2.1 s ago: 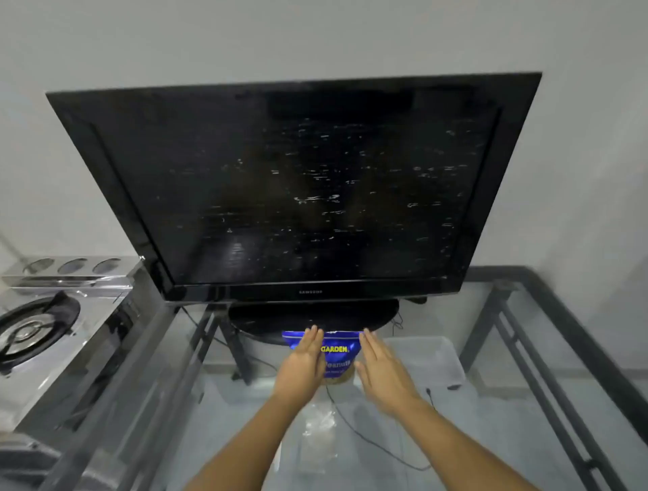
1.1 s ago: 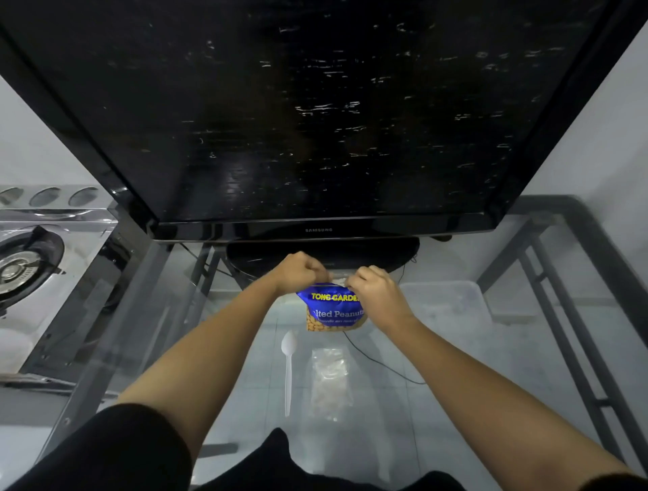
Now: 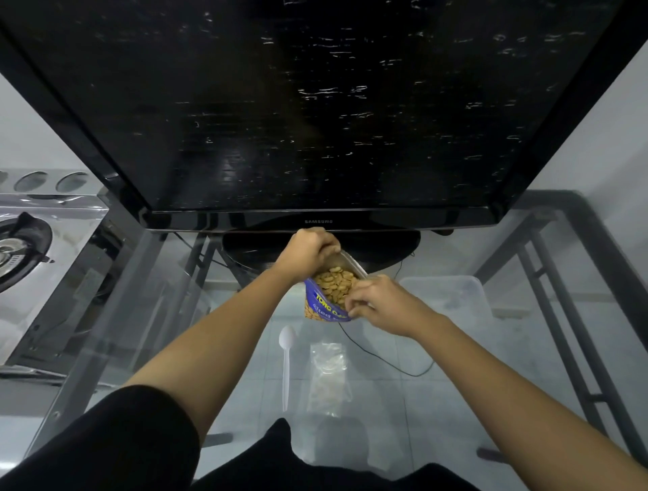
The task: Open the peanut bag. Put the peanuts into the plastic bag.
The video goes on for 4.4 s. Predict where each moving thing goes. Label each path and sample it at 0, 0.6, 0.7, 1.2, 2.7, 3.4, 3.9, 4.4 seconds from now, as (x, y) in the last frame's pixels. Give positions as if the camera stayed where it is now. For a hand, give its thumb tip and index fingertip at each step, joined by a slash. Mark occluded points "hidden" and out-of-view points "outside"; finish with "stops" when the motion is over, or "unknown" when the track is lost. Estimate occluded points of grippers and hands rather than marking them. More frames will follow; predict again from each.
white plastic spoon: (287, 362) (287, 362) (287, 362) (290, 354) (320, 266) stops
small clear zip bag: (330, 378) (330, 378) (330, 378) (330, 378) (330, 378) (330, 373) (330, 371) (348, 355)
left hand: (337, 248)/(338, 247) (324, 278)/(327, 252) (323, 269)/(322, 250) (288, 366)/(278, 372) (313, 323)/(312, 317) (327, 383)/(317, 350) (327, 379)/(317, 364) (319, 342)/(331, 344)
right hand: (351, 306)/(349, 309) (356, 282)/(360, 257) (357, 282)/(359, 258) (355, 278)/(357, 255) (347, 340)/(349, 327) (337, 381)/(336, 371) (336, 376)/(335, 377) (351, 336)/(352, 326)

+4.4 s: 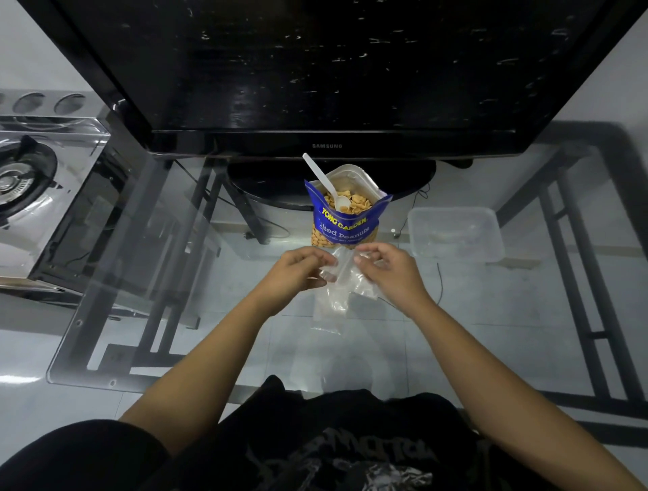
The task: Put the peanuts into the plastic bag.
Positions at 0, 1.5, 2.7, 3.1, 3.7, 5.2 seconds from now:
white plastic spoon: (326, 182) (326, 182) (326, 189) (330, 188) (312, 144) (310, 181)
small clear zip bag: (351, 273) (364, 227) (385, 207) (387, 203) (370, 178) (391, 183)
left hand: (323, 261)/(335, 263) (340, 223)/(347, 219) (308, 168)/(313, 176) (303, 175)/(307, 179) (285, 115)/(291, 121) (285, 164)/(290, 168)
right hand: (356, 256)/(357, 247) (342, 247)/(356, 194) (360, 219)/(375, 193) (363, 217)/(376, 191) (347, 195)/(364, 167) (367, 195)/(386, 173)

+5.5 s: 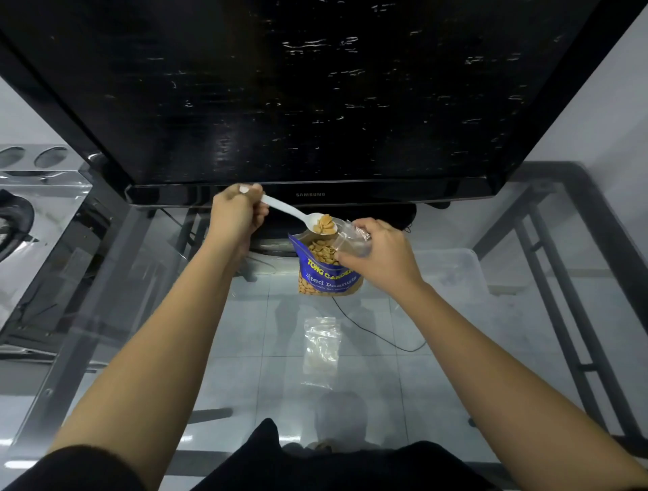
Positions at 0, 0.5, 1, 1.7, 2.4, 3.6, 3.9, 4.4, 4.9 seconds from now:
white plastic spoon: (288, 209) (306, 176) (310, 244) (308, 251) stops
small clear zip bag: (353, 240) (345, 227) (372, 258) (401, 347) hidden (403, 357) stops
small clear zip bag: (322, 349) (322, 349) (322, 349) (322, 349) (322, 349) (336, 325) (342, 324) (344, 326) (345, 320)
left hand: (257, 186)/(262, 189) (280, 138)/(285, 152) (297, 217)/(274, 203) (393, 359)/(394, 361) (305, 335)/(301, 320) (324, 321)/(318, 321) (330, 312)/(328, 298) (339, 312)/(337, 299) (336, 305)/(334, 288)
right hand: (338, 250)/(354, 223) (324, 228)/(349, 204) (360, 241)/(383, 239) (410, 326)/(411, 324) (348, 331)/(345, 321) (343, 320)/(345, 316) (351, 313)/(346, 309) (346, 310)/(349, 286) (350, 302)/(353, 278)

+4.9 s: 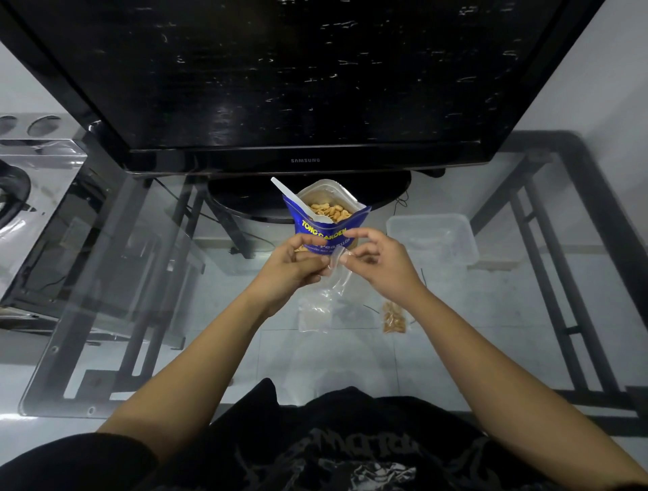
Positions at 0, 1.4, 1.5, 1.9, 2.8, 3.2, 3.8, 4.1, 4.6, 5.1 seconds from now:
white plastic spoon: (300, 202) (300, 202) (300, 202) (300, 202) (300, 202) (301, 202) (313, 201) (306, 205) (310, 206) (290, 192)
small clear zip bag: (336, 271) (330, 259) (331, 258) (329, 249) (343, 241) (354, 225) (362, 214) (364, 214) (366, 215) (364, 205)
left hand: (328, 259)/(326, 244) (325, 250)/(330, 250) (321, 253)/(325, 252) (307, 239)/(311, 242) (324, 230)/(328, 229) (278, 172)/(268, 180) (299, 180)/(304, 190) (286, 185)/(296, 192) (282, 189)/(293, 194) (253, 183)/(263, 181)
right hand: (341, 256)/(344, 234) (336, 258)/(336, 223) (336, 262)/(339, 225) (351, 253)/(355, 215) (318, 257)/(334, 210) (331, 231)/(347, 201) (343, 222)/(355, 201) (345, 222)/(357, 203) (347, 223)/(357, 203) (343, 214)/(358, 188)

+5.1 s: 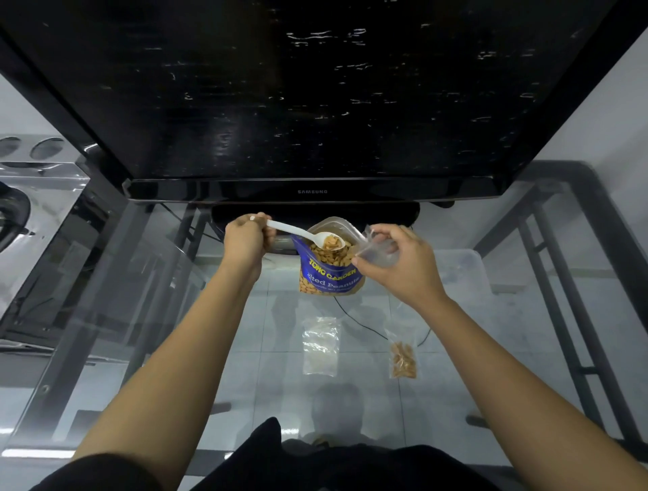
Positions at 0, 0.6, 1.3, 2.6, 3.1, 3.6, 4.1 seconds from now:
white plastic spoon: (298, 232) (329, 192) (320, 230) (291, 201) (328, 183) (314, 239) (314, 243)
small clear zip bag: (376, 249) (353, 227) (376, 255) (353, 235) (343, 231) (369, 255) (385, 315)
left hand: (259, 220)/(270, 219) (314, 155)/(319, 165) (307, 209)/(311, 212) (253, 173)/(266, 179) (326, 136)/(329, 152) (294, 213)/(299, 215) (376, 333)/(375, 320)
right hand: (354, 259)/(369, 230) (328, 229)/(347, 205) (357, 256)/(367, 239) (329, 244)/(346, 219) (320, 229)/(342, 205) (358, 235)/(378, 238) (376, 293)/(395, 295)

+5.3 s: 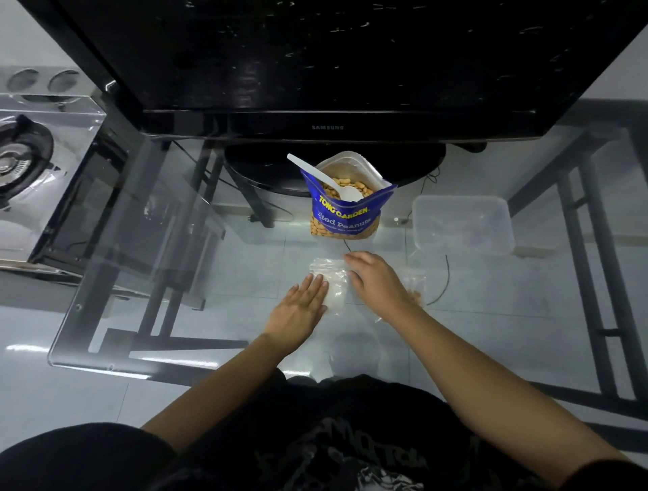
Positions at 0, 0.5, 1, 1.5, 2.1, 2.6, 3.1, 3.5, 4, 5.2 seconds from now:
small clear zip bag: (331, 283) (324, 280) (322, 277) (325, 247) (332, 254) (334, 248) (341, 235) (339, 232) (348, 227) (380, 188)
left hand: (323, 297)/(321, 291) (322, 299)/(324, 293) (318, 291)/(317, 276) (325, 251)/(327, 247) (328, 243)/(336, 229) (316, 243)/(323, 212) (322, 208)/(326, 206) (314, 207)/(317, 209) (329, 202)/(334, 204) (309, 164)/(316, 168)
right hand: (350, 269)/(345, 251) (334, 271)/(335, 266) (332, 270)/(330, 268) (333, 244)/(342, 230) (341, 236)/(349, 201) (352, 252)/(360, 206) (371, 231)/(378, 187) (367, 231)/(376, 190) (328, 231)/(343, 189) (359, 218)/(373, 188)

